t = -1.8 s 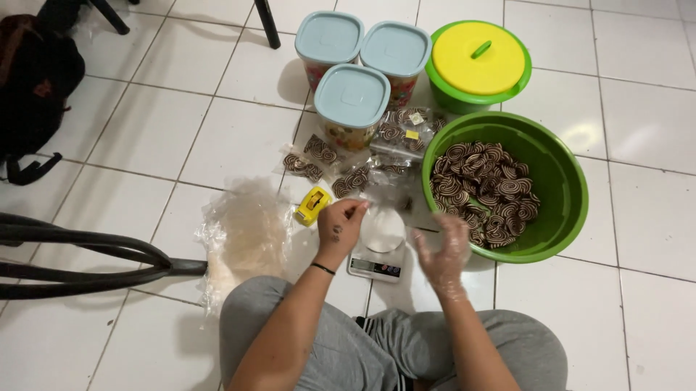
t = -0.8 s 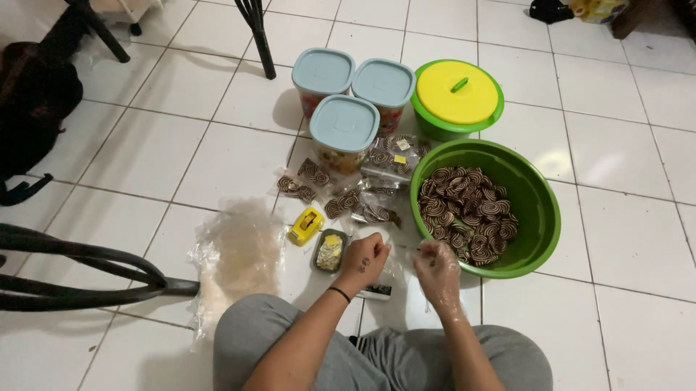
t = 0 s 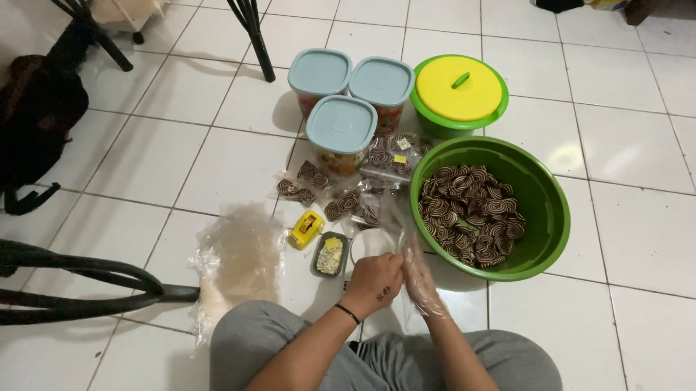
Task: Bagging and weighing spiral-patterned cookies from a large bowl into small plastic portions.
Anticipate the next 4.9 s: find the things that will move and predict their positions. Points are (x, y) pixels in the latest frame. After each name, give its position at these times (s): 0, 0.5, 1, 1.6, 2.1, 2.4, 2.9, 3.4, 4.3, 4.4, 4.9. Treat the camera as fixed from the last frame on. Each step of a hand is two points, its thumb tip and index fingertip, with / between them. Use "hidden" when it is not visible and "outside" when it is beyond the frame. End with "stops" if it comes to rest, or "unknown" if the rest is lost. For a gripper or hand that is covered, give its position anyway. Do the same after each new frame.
clear plastic bag: (405, 244) (400, 242) (389, 218) (396, 236) (396, 246) (400, 256) (401, 259) (387, 243) (380, 233) (381, 234) (392, 236)
large green bowl of spiral cookies: (489, 207) (489, 207) (489, 207) (489, 207) (489, 207) (489, 207) (489, 207) (489, 207) (478, 212) (475, 218) (462, 223)
left hand: (397, 266)/(393, 276) (404, 281)/(393, 293) (366, 213)/(348, 196) (388, 243)/(385, 235) (396, 244)/(386, 238) (399, 246)/(387, 237) (380, 234)/(386, 240) (365, 227)/(371, 234) (347, 222)/(352, 228) (348, 221)/(353, 228) (352, 220)/(358, 230)
right hand: (408, 253)/(411, 233) (401, 253)/(417, 227) (419, 240)/(407, 217) (417, 238)/(381, 229) (389, 264)/(392, 226) (398, 256)/(386, 227) (384, 262)/(382, 230) (385, 274)/(387, 233) (433, 267)/(433, 260) (429, 268)/(435, 265) (424, 257)/(425, 211)

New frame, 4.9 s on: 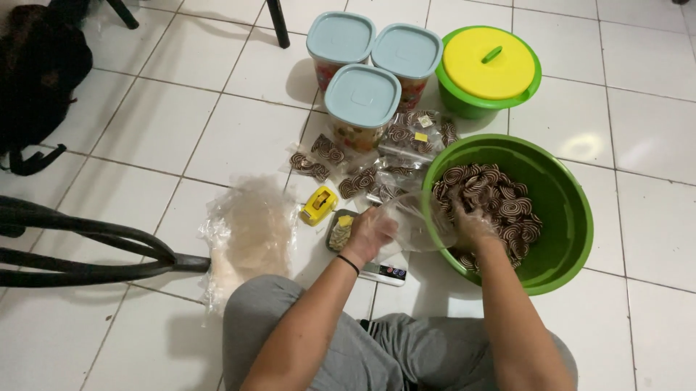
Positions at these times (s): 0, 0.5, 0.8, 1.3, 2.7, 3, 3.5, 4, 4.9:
clear plastic bag: (416, 222) (416, 223) (419, 222) (420, 227) (419, 225) (413, 221) (422, 207) (450, 215) (428, 218)
handful of spiral cookies: hidden hidden (480, 226) (471, 211) (414, 229) (399, 228) (400, 221) (432, 241) (421, 239)
left hand: (375, 203)/(381, 213) (378, 204)/(383, 214) (374, 206)/(382, 216) (390, 213)/(396, 223) (391, 195)/(419, 208) (386, 193)/(416, 203) (389, 197)/(395, 204) (418, 224)/(399, 192) (412, 219)/(415, 223)
right hand: (448, 244)/(452, 196) (449, 251)/(457, 246) (470, 242)/(471, 226) (446, 230)/(449, 204) (444, 242)/(429, 211) (438, 238)/(461, 178) (510, 199)/(482, 175) (461, 224)/(457, 224) (438, 228)/(439, 227)

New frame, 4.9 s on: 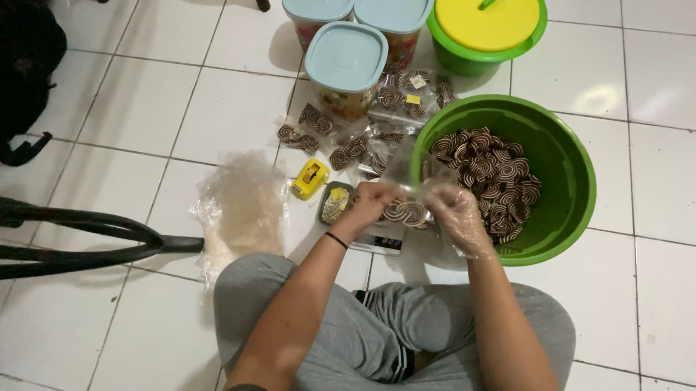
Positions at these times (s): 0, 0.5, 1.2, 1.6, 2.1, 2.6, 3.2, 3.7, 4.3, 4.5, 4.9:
clear plastic bag: (413, 190) (380, 164) (384, 211) (379, 200) (366, 226) (361, 224) (390, 193) (384, 192) stops
handful of spiral cookies: (407, 212) (382, 197) (381, 240) (380, 232) (370, 240) (359, 250) (379, 224) (371, 217) (376, 208) stops
left hand: (397, 193)/(401, 196) (372, 167)/(383, 173) (385, 208)/(387, 201) (366, 188)/(372, 193) (360, 219)/(358, 185) (352, 198)/(347, 209) (373, 216)/(364, 185) (367, 190)/(369, 192) (352, 169)/(339, 161) (347, 203)/(344, 200) (360, 194)/(359, 194)
right hand: (422, 200)/(424, 199) (419, 223)/(424, 209) (400, 224)/(396, 216) (405, 216)/(410, 193) (388, 227)/(387, 219) (387, 244)/(393, 239) (420, 199)/(418, 201) (432, 200)/(433, 193) (421, 209)/(419, 203) (393, 230)/(394, 224) (398, 226)/(407, 225)

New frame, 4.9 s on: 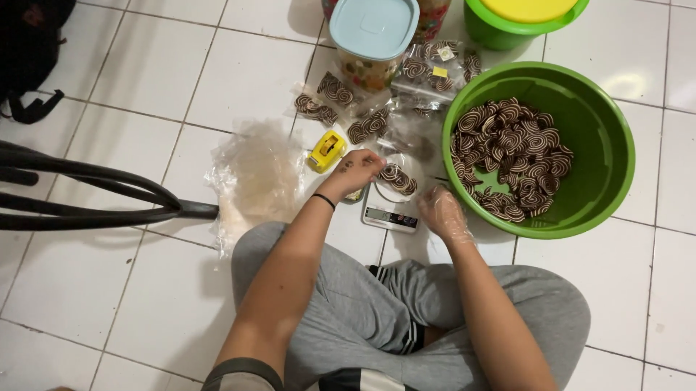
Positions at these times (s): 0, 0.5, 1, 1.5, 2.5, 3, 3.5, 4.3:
clear plastic bag: (407, 157) (406, 159) (413, 153) (403, 159) (362, 111) (345, 103) (354, 103) (400, 164)
handful of spiral cookies: (397, 179) (397, 180) (386, 170) (377, 161) (320, 123) (304, 118) (312, 120) (359, 166)
left hand: (384, 162)/(382, 164) (386, 172)/(383, 174) (380, 141)/(384, 163) (374, 130)/(377, 152) (294, 91)/(320, 109) (274, 86)/(304, 99) (286, 87)/(317, 100) (347, 128)/(359, 150)
right hand: (418, 200)/(427, 199) (425, 183)/(424, 177) (403, 188)/(399, 178) (456, 180)/(424, 168) (428, 183)/(425, 183) (371, 171)/(374, 175) (361, 160)/(363, 163) (449, 171)/(452, 171)

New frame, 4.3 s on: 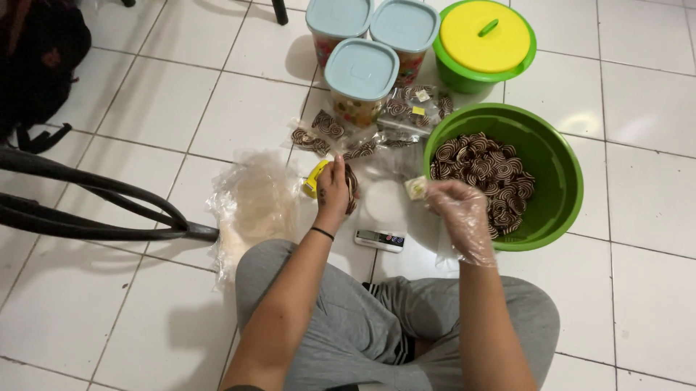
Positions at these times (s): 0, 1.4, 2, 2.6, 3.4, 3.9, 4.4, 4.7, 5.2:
clear plastic bag: (386, 187) (402, 228) (400, 217) (414, 187) (447, 191) (443, 193) (451, 189) (470, 187) (473, 187)
handful of spiral cookies: (350, 188) (375, 226) (372, 219) (380, 214) (422, 217) (424, 217) (425, 219) (442, 219) (447, 217)
small white and yellow label: (415, 188) (389, 220) (386, 217) (382, 213) (423, 222) (429, 223) (428, 225) (447, 224) (451, 222)
left hand: (339, 156)/(349, 175) (381, 192)/(382, 199) (370, 186)/(373, 208) (358, 177)/(366, 189) (393, 193)/(398, 202) (392, 193)/(399, 199) (396, 196)/(401, 200) (415, 214)/(412, 206) (409, 213)/(406, 204)
right hand: (428, 190)/(430, 190) (392, 224)/(392, 217) (414, 216)/(416, 210) (432, 199)/(425, 200) (478, 180)/(465, 191) (468, 183)/(461, 185) (476, 182)/(473, 182) (496, 180)/(496, 183) (501, 179)/(500, 184)

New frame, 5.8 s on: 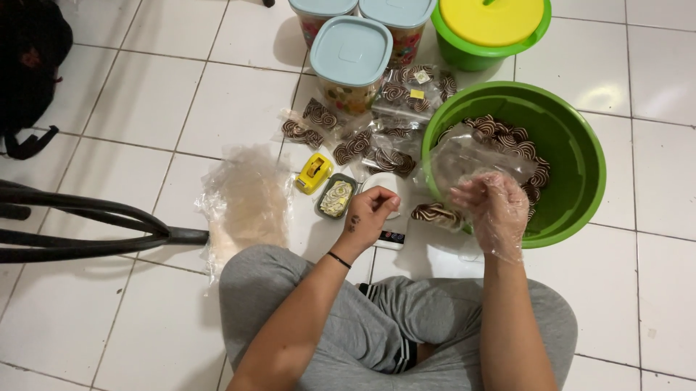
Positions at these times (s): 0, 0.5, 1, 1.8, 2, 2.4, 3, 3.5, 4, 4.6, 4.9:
clear plastic bag: (462, 182) (447, 187) (424, 187) (414, 206) (420, 196) (423, 196) (415, 212) (416, 212) (412, 213) (416, 216) (416, 221)
handful of spiral cookies: (437, 215) (430, 227) (417, 227) (408, 241) (408, 234) (411, 232) (407, 233) (404, 228) (403, 222) (409, 230) (416, 239)
small white and yellow label: (443, 219) (432, 226) (421, 226) (412, 244) (414, 237) (416, 235) (412, 233) hidden hidden hidden hidden
left hand: (398, 199)/(399, 201) (416, 216)/(405, 185) (405, 204)/(408, 204) (380, 176)/(385, 176) (386, 184)/(392, 178) (396, 192)/(401, 190) (388, 189)/(399, 183) (388, 196)/(392, 188) (394, 205)/(399, 194) (391, 201)/(397, 195) (394, 206)/(399, 183)
right hand: (496, 177)/(486, 181) (470, 181)/(464, 185) (436, 193)/(432, 195) (420, 218)/(417, 217) (431, 208)/(426, 208) (434, 202)/(430, 206) (444, 202)/(441, 196) (457, 204)/(446, 198) (421, 222)/(425, 203) (436, 212)/(432, 213) (438, 209)/(436, 209)

